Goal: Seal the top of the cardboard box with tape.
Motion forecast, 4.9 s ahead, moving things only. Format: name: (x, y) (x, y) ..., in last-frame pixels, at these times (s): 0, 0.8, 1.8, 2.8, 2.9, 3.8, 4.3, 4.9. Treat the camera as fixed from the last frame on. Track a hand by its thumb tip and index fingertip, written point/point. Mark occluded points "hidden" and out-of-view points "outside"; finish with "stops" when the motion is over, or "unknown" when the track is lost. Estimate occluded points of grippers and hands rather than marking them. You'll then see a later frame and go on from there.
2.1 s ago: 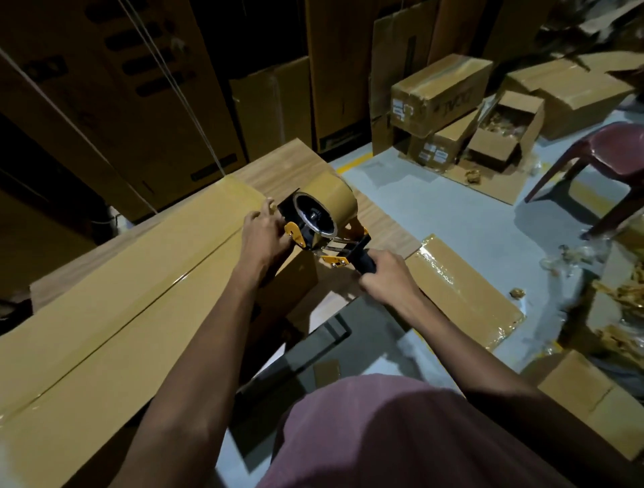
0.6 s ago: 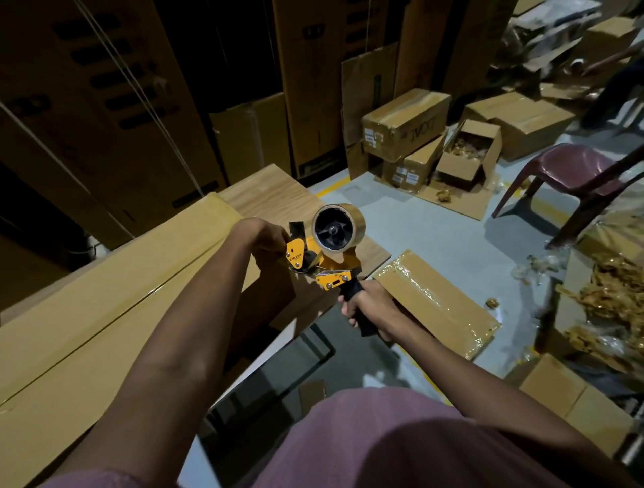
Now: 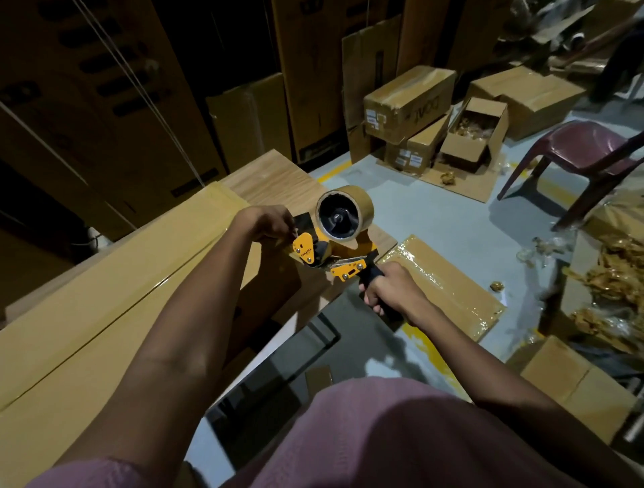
long cardboard box: (116, 322) (124, 325) (140, 324) (146, 314) (140, 310) (122, 318) (120, 318) (131, 318)
yellow and black tape dispenser: (337, 244) (333, 251) (341, 233) (335, 219) stops
left hand: (283, 241)/(289, 243) (291, 246)/(295, 248) (309, 221)/(298, 201) (262, 213)/(249, 202) (264, 215)/(253, 204) (263, 227)/(261, 211) (264, 226)/(263, 217) (261, 221)/(254, 219)
right hand: (375, 299)/(365, 294) (372, 299)/(363, 299) (326, 254)/(333, 251) (274, 247)/(286, 223) (282, 262)/(289, 219) (284, 263)/(291, 218) (303, 208)/(301, 208) (277, 244)/(282, 246)

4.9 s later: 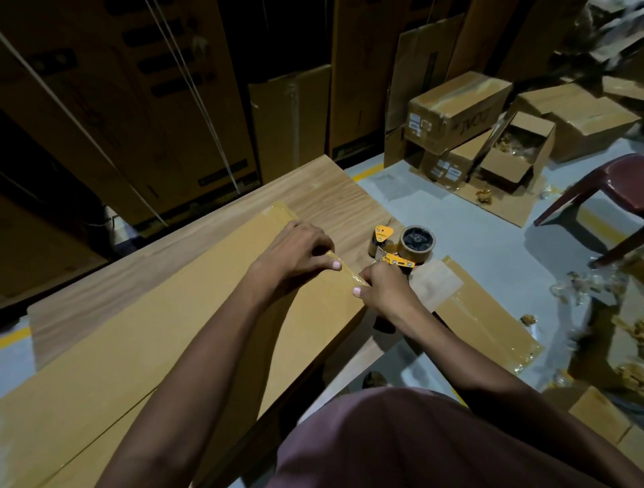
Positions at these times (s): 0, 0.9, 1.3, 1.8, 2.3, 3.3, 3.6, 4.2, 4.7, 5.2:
left hand: (344, 263)/(327, 253) (290, 209)/(286, 210) (278, 201)/(278, 210) (273, 203)/(283, 205) (269, 205)/(279, 202) (291, 206)/(289, 210) (292, 209)/(291, 211) (329, 244)/(328, 245) (331, 243)/(321, 233) (273, 238)/(266, 226)
right hand: (355, 289)/(362, 292) (314, 240)/(319, 262) (316, 241)/(321, 258) (281, 209)/(286, 226) (278, 206)/(281, 222) (313, 238)/(321, 257) (339, 260)/(350, 282) (353, 270)/(358, 292) (355, 277)/(361, 292) (322, 245)/(330, 265)

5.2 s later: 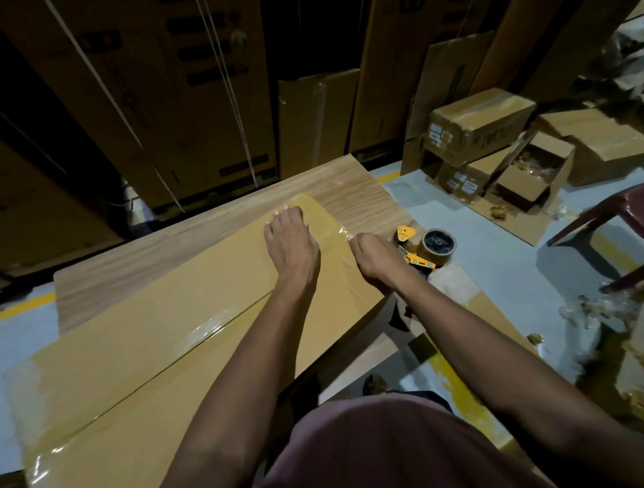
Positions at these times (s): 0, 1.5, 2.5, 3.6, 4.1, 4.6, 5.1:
long cardboard box: (211, 337) (228, 289) (244, 278) (275, 279) (244, 295) (231, 279) (185, 289)
left hand: (303, 225)/(297, 213) (191, 261)/(155, 258) (209, 278)/(170, 277) (291, 372)/(248, 363) (302, 401)/(292, 358) (371, 267)/(357, 249) (296, 226)/(279, 212)
right hand: (351, 236)/(356, 256) (324, 246)/(313, 221) (274, 316)/(289, 271) (398, 356)/(382, 318) (380, 331)/(382, 288) (371, 441)/(350, 394) (336, 382)/(325, 323)

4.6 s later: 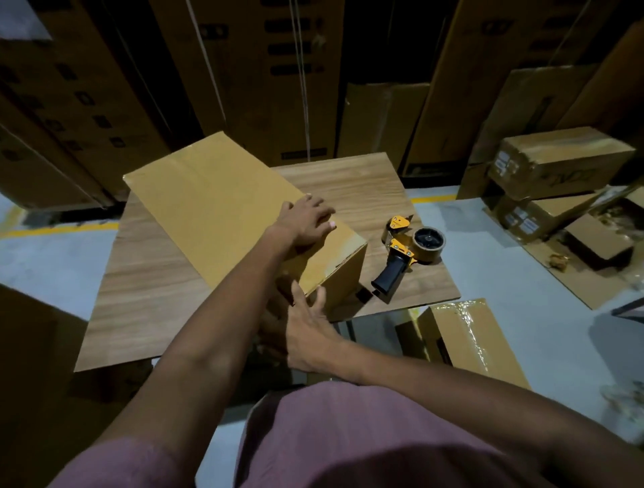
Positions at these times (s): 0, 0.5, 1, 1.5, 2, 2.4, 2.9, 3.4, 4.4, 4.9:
long cardboard box: (241, 221) (205, 217) (198, 291) (187, 285) (174, 291) (174, 291) (174, 291) (174, 291) (209, 287) (220, 287)
yellow and black tape dispenser: (408, 248) (408, 248) (408, 248) (408, 246) (386, 231) (363, 198) (336, 190) (320, 195) (314, 170) (313, 166)
left hand: (333, 222)/(331, 209) (285, 177)/(280, 167) (264, 201)/(240, 186) (346, 223)/(332, 204) (353, 206)/(359, 208) (298, 167)/(323, 193) (281, 180)/(293, 191) (237, 183)/(248, 190) (280, 166)/(287, 156) (282, 164)/(286, 158)
right hand: (280, 351)/(281, 315) (265, 290)/(273, 246) (343, 257)/(341, 240) (373, 276)/(386, 288) (389, 235)/(378, 231) (374, 246)/(364, 236) (334, 243)/(324, 232) (295, 246)/(294, 236) (307, 209)/(308, 204) (307, 201)/(308, 198)

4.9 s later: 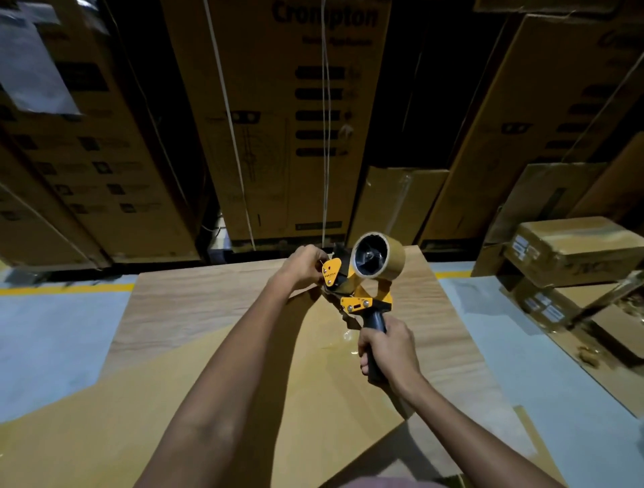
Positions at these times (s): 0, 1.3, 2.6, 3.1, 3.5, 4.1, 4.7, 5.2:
long cardboard box: (231, 413) (228, 405) (206, 406) (204, 411) (199, 413) (184, 433) (186, 415) (194, 413)
yellow and black tape dispenser: (362, 285) (357, 289) (387, 326) (402, 352) (398, 354) (429, 385) (446, 409) (470, 446)
left hand: (326, 279)/(330, 273) (314, 280)/(316, 287) (351, 313)/(327, 287) (349, 317)/(329, 293) (358, 335)/(346, 319) (375, 349)/(349, 309) (392, 373)/(370, 328) (402, 375)/(387, 350)
right hand: (365, 343)/(366, 338) (373, 344)/(375, 338) (406, 393)/(412, 389) (414, 425)/(419, 418) (408, 419)/(418, 411) (434, 457)/(437, 450) outside/(450, 473) outside

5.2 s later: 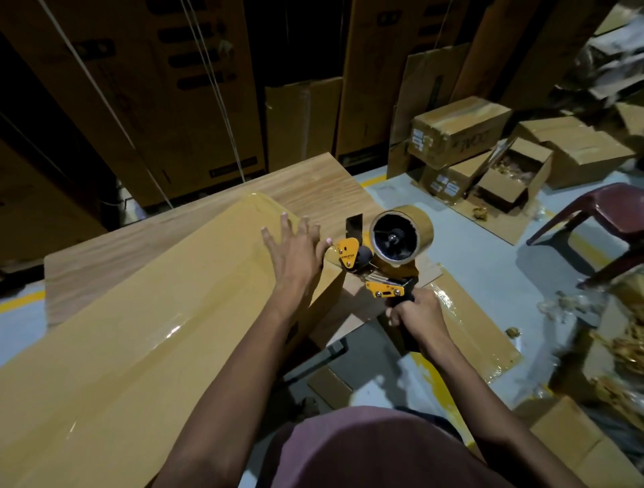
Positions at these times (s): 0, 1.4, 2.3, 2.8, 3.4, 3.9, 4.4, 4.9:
long cardboard box: (166, 347) (181, 350) (181, 345) (182, 338) (177, 342) (181, 331) (190, 326) (178, 327)
yellow and black tape dispenser: (384, 262) (403, 281) (403, 276) (405, 269) (403, 270) (407, 312) (418, 279) (397, 271)
left hand: (329, 238)/(314, 228) (347, 263)/(343, 271) (342, 259)/(343, 264) (338, 258)/(343, 263) (338, 267)/(343, 266) (351, 275)/(344, 269) (337, 279)/(358, 236) (354, 264)/(337, 217)
right hand: (399, 324)/(394, 317) (416, 350)/(412, 335) (429, 337)/(421, 330) (438, 327)/(428, 321) (442, 325)/(430, 324) (440, 362)/(432, 369) (420, 325)/(421, 329) (385, 313)/(383, 317)

